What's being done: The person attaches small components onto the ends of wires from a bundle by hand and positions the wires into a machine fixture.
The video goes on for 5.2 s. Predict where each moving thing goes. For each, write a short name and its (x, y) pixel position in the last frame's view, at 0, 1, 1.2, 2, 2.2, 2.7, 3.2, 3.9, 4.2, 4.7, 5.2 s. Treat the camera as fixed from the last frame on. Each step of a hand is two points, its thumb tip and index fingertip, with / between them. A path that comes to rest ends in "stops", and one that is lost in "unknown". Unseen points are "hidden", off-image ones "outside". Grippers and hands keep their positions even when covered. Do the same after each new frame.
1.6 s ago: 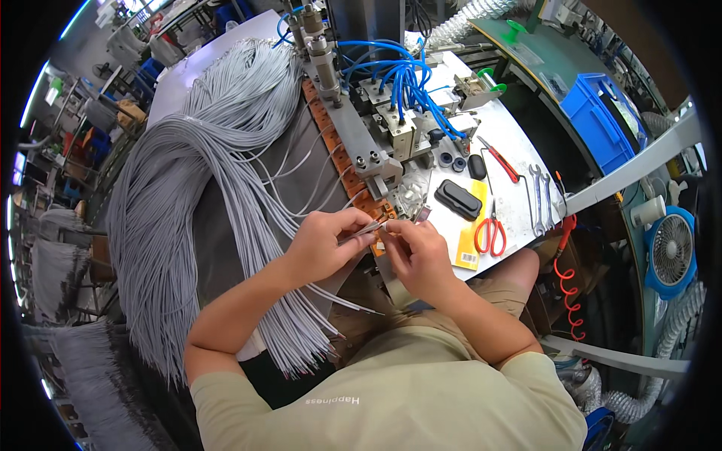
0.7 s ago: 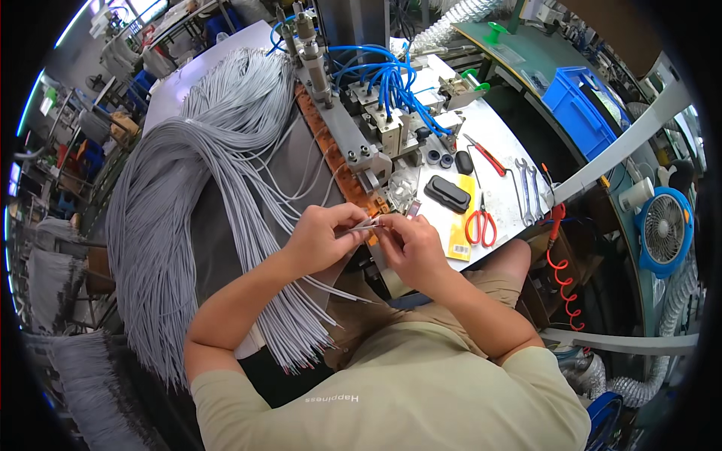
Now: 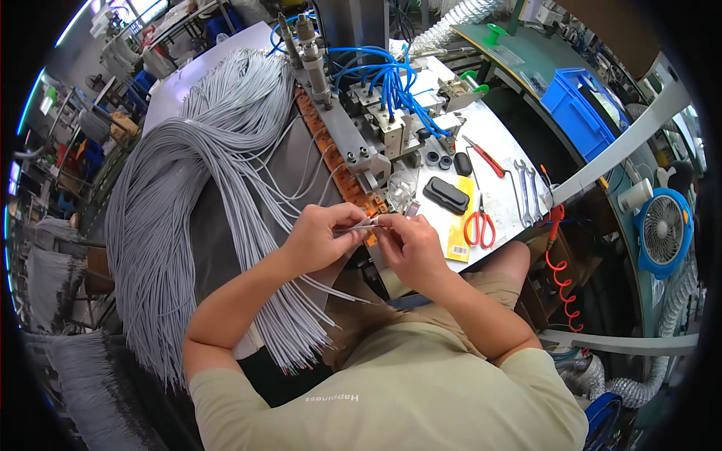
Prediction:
small bunch of grey wires: (350, 229) (350, 231) (348, 232) (354, 251) (354, 232) (347, 221) (346, 222) (345, 231) (353, 225) (352, 228) (345, 223)
small white plastic piece: (376, 221) (378, 223) hidden hidden hidden (407, 193) (374, 212) (373, 222) (381, 217) (393, 209) (404, 202)
single grey wire: hidden hidden hidden (365, 197) (369, 194) (350, 184) stops
single grey wire: hidden hidden hidden hidden hidden hidden hidden hidden hidden (365, 209) (340, 196)
left hand: (362, 233)/(364, 221) (361, 237)/(364, 226) (361, 235)/(365, 228) (365, 257)/(378, 243) (359, 243)/(363, 229) (357, 227)/(357, 217) (355, 225)/(357, 218) (353, 233)/(361, 222) (357, 232)/(364, 218) (355, 234)/(363, 220) (352, 229)/(357, 216)
right hand: (378, 234)/(379, 226) (376, 238)/(378, 226) (377, 239)/(377, 227) (383, 206)/(389, 210) (383, 199)/(389, 205) (400, 197)/(403, 203) (377, 227)/(377, 217) (373, 234)/(376, 224) (374, 223)/(380, 219) (382, 197)/(389, 204) (401, 211)/(404, 210)

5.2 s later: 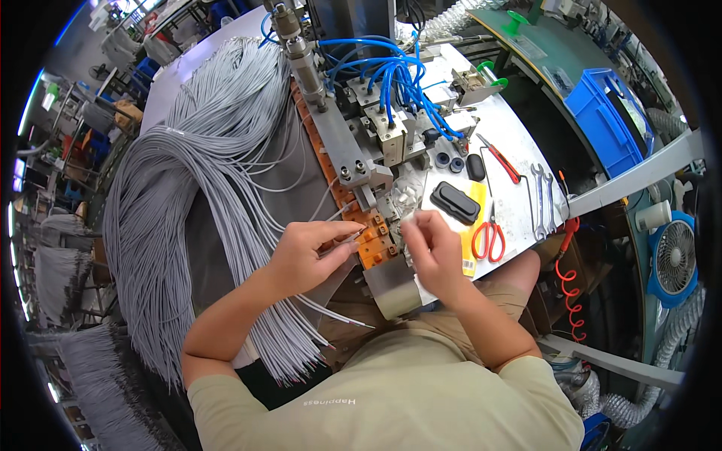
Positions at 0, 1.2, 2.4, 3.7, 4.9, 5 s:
small bunch of grey wires: (342, 240) (338, 253) (342, 242) (335, 263) hidden hidden
small white plastic piece: (407, 218) (368, 240) (387, 241) hidden (372, 234) (371, 236)
single grey wire: hidden hidden hidden (352, 230) (338, 211) (338, 211)
left hand: (349, 247)/(355, 233) (353, 261)/(358, 253) (353, 250)/(355, 240) (355, 261)/(361, 246) (355, 247)/(360, 234) (354, 247)/(358, 235)
right hand: (403, 228)/(407, 226) (366, 255)/(375, 247) (391, 236)/(398, 236) (392, 212)/(400, 213) (373, 249)/(375, 238) (372, 251)/(374, 240)

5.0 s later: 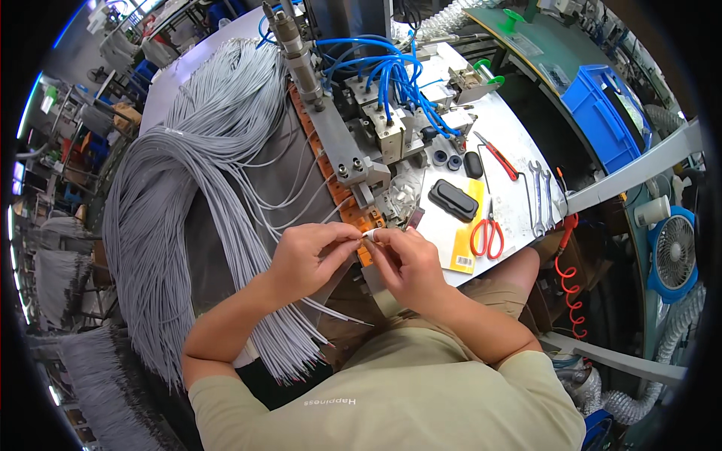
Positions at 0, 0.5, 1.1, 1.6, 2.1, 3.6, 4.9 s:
handful of grey wires: hidden hidden hidden hidden (238, 255) (373, 290) (343, 236)
small white plastic piece: (370, 233) (371, 240) (397, 208) (401, 202) (422, 214) (420, 232) (385, 227)
single grey wire: (350, 238) (347, 249) (355, 227) (360, 226) (329, 218) stops
left hand: (353, 244)/(357, 233) (353, 251)/(356, 241) (343, 235)/(344, 226) (340, 237)/(343, 230) (235, 250)/(226, 233) (353, 292)/(363, 287) (358, 246)/(363, 240)
right hand: (371, 248)/(373, 237) (366, 252)/(372, 245) (388, 211)/(395, 216) (388, 208)/(392, 216) (421, 214)/(419, 220) (418, 239)/(423, 241) (384, 244)/(389, 228)

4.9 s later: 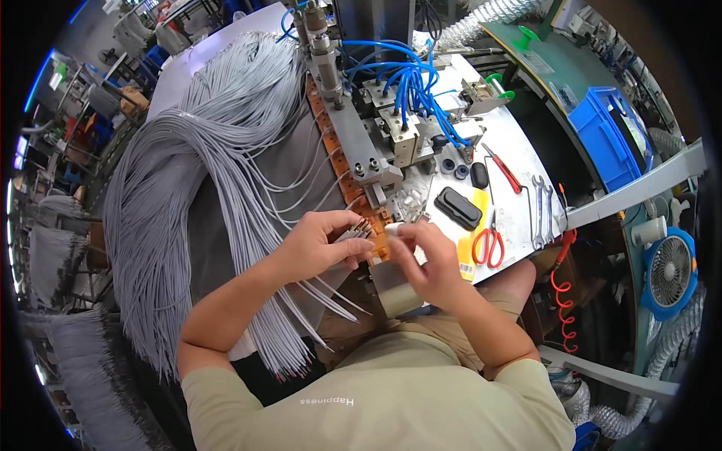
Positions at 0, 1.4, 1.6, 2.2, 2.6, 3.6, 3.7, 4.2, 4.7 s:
handful of grey wires: (352, 233) (350, 242) (346, 238) (354, 290) (353, 254) (349, 239) (348, 239) (345, 245) (352, 258)
small white plastic piece: (394, 228) (378, 233) (378, 230) hidden hidden (376, 234) (375, 234) (376, 240) (408, 205)
single grey wire: hidden hidden hidden (355, 235) (370, 225) (348, 207) stops
left hand: (367, 245)/(371, 239) (362, 248)/(362, 242) (360, 245)/(362, 243) (362, 295)/(374, 284) (362, 254)/(369, 238) (362, 253)/(360, 236) (361, 251)/(360, 234) (362, 257)/(363, 247) (364, 260)/(373, 238)
right hand: (392, 244)/(398, 229) (377, 248)/(379, 237) (377, 247)/(383, 240) (395, 212)/(401, 219) (396, 211)/(400, 218) (377, 252)/(379, 240) (377, 252)/(378, 241) (378, 256)/(382, 246) (402, 209)/(410, 215)

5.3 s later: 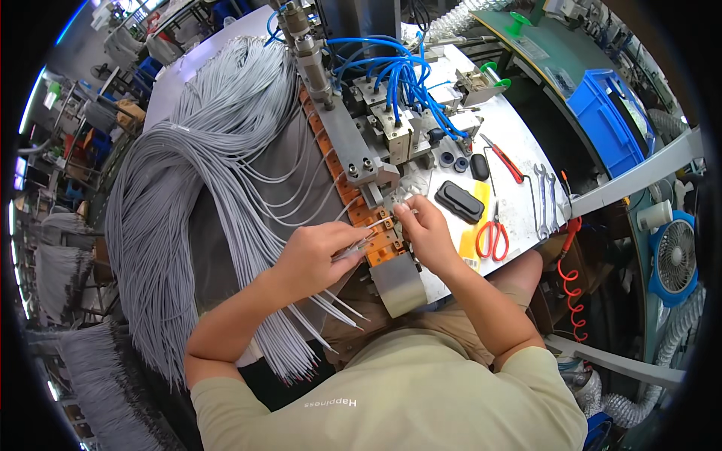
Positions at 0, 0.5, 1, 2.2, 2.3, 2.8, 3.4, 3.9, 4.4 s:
handful of grey wires: (352, 249) (350, 243) (347, 244) (351, 256) (352, 257) (345, 244) (345, 240) (343, 236) (348, 241)
small white plastic piece: (393, 216) (377, 231) (371, 235) (404, 205) (406, 203) (377, 354) (363, 422) (336, 327) (374, 233)
single grey wire: (370, 225) (344, 211) (344, 211) (344, 211) (344, 211) hidden hidden hidden hidden
single grey wire: hidden hidden hidden (364, 229) (369, 226) (345, 209) stops
left hand: (361, 252)/(366, 233) (359, 248)/(361, 237) (354, 250)/(356, 237) (357, 266)/(365, 249) (357, 257)/(365, 240) (355, 252)/(360, 242) (351, 247)/(359, 236) (349, 242)/(356, 230) (353, 248)/(354, 237)
right hand: (399, 206)/(403, 213) (378, 243)/(381, 234) (372, 250)/(372, 237) (393, 210)/(400, 215) (393, 210)/(399, 216) (404, 340)/(399, 352) (429, 413)/(456, 407) (366, 333)/(355, 329) (377, 249)/(377, 237)

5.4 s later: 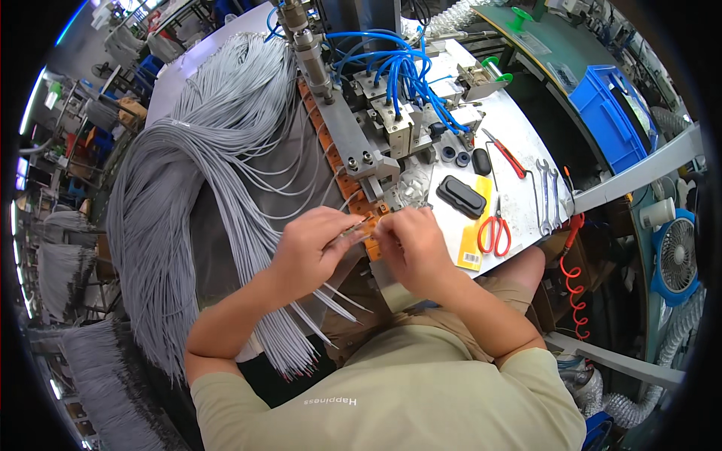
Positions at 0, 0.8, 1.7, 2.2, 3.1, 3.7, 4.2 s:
handful of grey wires: (351, 231) (352, 236) (351, 246) (345, 238) (347, 233) (349, 243) (349, 248)
small white plastic piece: hidden hidden (380, 233) (388, 234) (402, 237) (377, 230) (378, 233)
single grey wire: hidden hidden hidden (378, 213) (346, 204) stops
right hand: (376, 233)/(385, 228) (406, 201)/(408, 207) (378, 246)/(383, 238) (392, 213)/(402, 214) (400, 245)/(404, 239) (378, 245)/(382, 236) (379, 246)/(379, 236)

